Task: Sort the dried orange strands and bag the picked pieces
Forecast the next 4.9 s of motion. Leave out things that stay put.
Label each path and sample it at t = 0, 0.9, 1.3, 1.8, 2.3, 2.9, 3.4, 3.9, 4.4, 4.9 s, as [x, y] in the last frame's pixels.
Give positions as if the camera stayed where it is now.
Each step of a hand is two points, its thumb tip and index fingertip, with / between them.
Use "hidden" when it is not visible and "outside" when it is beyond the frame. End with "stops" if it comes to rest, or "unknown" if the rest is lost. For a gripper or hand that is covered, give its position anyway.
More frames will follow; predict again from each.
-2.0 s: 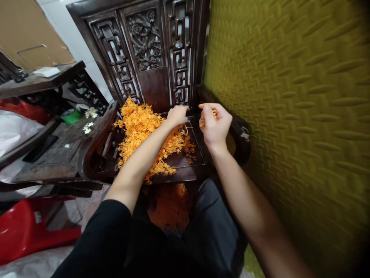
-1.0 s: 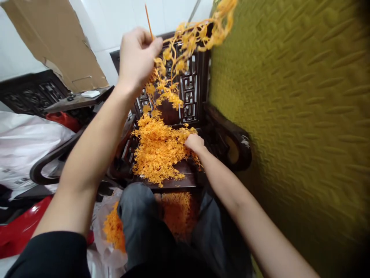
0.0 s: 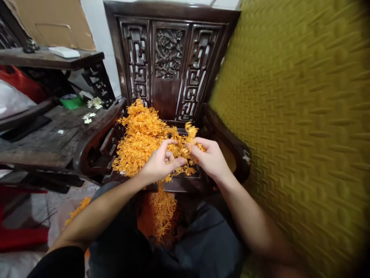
branching orange sprig: [176, 154] [164, 173] [168, 174] [167, 179] [164, 179] [167, 162] [168, 166] [170, 156] [170, 156] [181, 150]
handful of orange pieces: hidden [232, 142] [203, 152] [201, 158] [219, 144] [204, 149] [201, 151] [201, 154] [207, 148] [205, 155]
left hand: [184, 161]/[178, 149] [177, 156]/[165, 165] [183, 162]/[168, 170] [181, 171]/[166, 175] [177, 167]/[166, 175] [174, 150]/[167, 156] [177, 154]/[169, 157] [172, 146]/[164, 153] [168, 143]/[166, 144] [176, 151]/[177, 148]
right hand: [188, 144]/[191, 152] [219, 135]/[220, 142] [191, 147]/[187, 147] [185, 159]/[181, 142] [228, 127]/[225, 135] [189, 145]/[194, 151] [186, 149]/[189, 152] [184, 150]/[184, 143] [205, 137]/[202, 136] [191, 150]/[186, 145]

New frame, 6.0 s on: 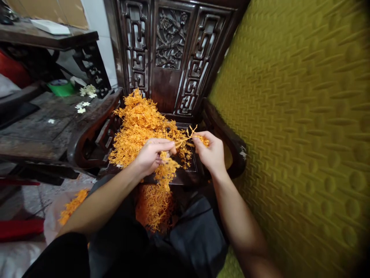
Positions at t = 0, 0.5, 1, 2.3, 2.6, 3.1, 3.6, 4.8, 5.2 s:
branching orange sprig: [172, 151] [166, 138] [172, 137] [145, 152] [150, 159] [161, 170] [136, 141] [149, 144] [145, 144]
handful of orange pieces: [203, 141] [203, 142] hidden [218, 138] [210, 146] [189, 153] [213, 141] [205, 142] [206, 141]
left hand: [175, 143]/[173, 153] [169, 134]/[171, 137] [173, 137]/[172, 142] [162, 142]/[148, 143] [169, 154]/[158, 152] [175, 165]/[168, 165] [155, 135]/[145, 138] [174, 143]/[152, 145] [164, 138]/[142, 140]

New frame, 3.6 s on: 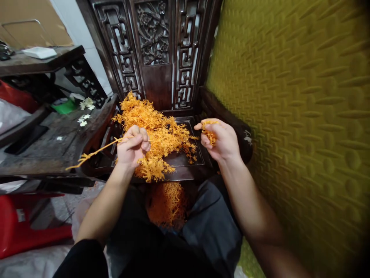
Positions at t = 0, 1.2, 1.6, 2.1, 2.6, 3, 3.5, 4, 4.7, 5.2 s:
branching orange sprig: [128, 147] [143, 147] [140, 147] [145, 150] [135, 148] [148, 156] [129, 136] [119, 132] [119, 140] hidden
handful of orange pieces: [209, 134] [200, 136] [202, 135] [196, 135] [204, 131] [191, 136] [205, 132] [194, 159] [173, 155] [195, 142]
left hand: [146, 138]/[138, 142] [167, 143]/[147, 147] [157, 139]/[137, 144] [164, 140]/[145, 146] [158, 142]/[139, 147] [169, 151]/[151, 152] [141, 115]/[141, 120] [125, 108]/[129, 117] [138, 116]/[130, 132] [100, 120]/[83, 112]
right hand: [206, 126]/[207, 124] [188, 130]/[186, 136] [196, 128]/[192, 125] [184, 128]/[187, 132] [195, 127]/[197, 123] [182, 133]/[184, 134] [192, 131]/[192, 128] [176, 160]/[170, 152] [163, 152]/[162, 154] [184, 151]/[188, 153]

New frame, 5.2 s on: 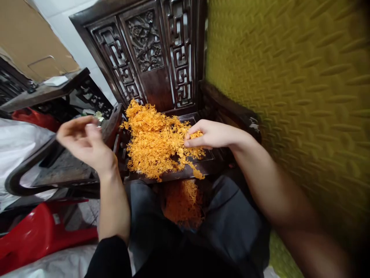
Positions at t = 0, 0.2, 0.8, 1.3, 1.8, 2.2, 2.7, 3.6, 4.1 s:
branching orange sprig: [184, 154] [180, 157] [161, 141] [131, 139] [153, 150] [155, 148] [146, 152] [150, 150] [153, 149]
handful of orange pieces: [195, 136] [192, 139] [201, 128] [210, 120] [203, 127] [200, 126] [208, 123] [196, 126] [192, 138]
left hand: [104, 128]/[91, 123] [174, 158]/[175, 141] [153, 136]/[149, 138] [136, 134]/[132, 135] [153, 143]/[149, 144] [157, 145]/[153, 144] [149, 145]/[145, 145] [155, 145]/[148, 145] [155, 145]/[149, 145]
right hand: [185, 146]/[190, 148] [181, 150]/[184, 152] [193, 125]/[183, 124] [197, 118]/[200, 123] [193, 121]/[186, 119] [187, 123]/[187, 126] [204, 112]/[201, 112] [188, 126]/[186, 111] [188, 139]/[178, 132]

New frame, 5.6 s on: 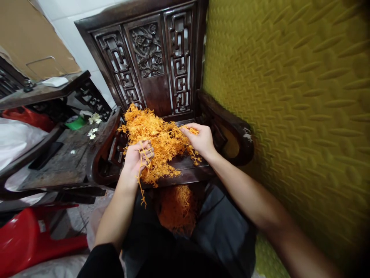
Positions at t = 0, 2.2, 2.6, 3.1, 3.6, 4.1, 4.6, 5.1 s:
branching orange sprig: [150, 154] [186, 143] [164, 157] [168, 147] [131, 147] [139, 152] [159, 144] [160, 157]
small bunch of orange pieces: hidden hidden hidden hidden [203, 117] [187, 134] hidden hidden
left hand: [152, 142]/[146, 147] [191, 139]/[188, 142] [162, 142]/[160, 147] [163, 144]/[160, 151] [140, 143]/[135, 146] [146, 143]/[142, 146] [159, 145]/[154, 152] [163, 148]/[159, 150]
right hand: [181, 129]/[181, 129] [173, 133]/[168, 142] [173, 146]/[173, 132] [176, 136]/[176, 134] [196, 120]/[201, 123] [185, 136]/[181, 127] [174, 134]/[172, 132] [167, 150]/[171, 141]

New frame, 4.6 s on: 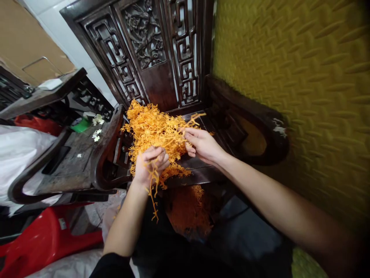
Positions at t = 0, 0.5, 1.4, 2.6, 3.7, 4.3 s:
branching orange sprig: [164, 147] [165, 162] [150, 162] [167, 157] [167, 165] [154, 163]
left hand: [163, 149]/[158, 158] [169, 151]/[164, 154] [161, 153]/[156, 157] [163, 148]/[160, 150] [155, 153]/[153, 161] [145, 152]/[142, 159]
right hand: [181, 133]/[178, 131] [174, 155]/[178, 142] unknown

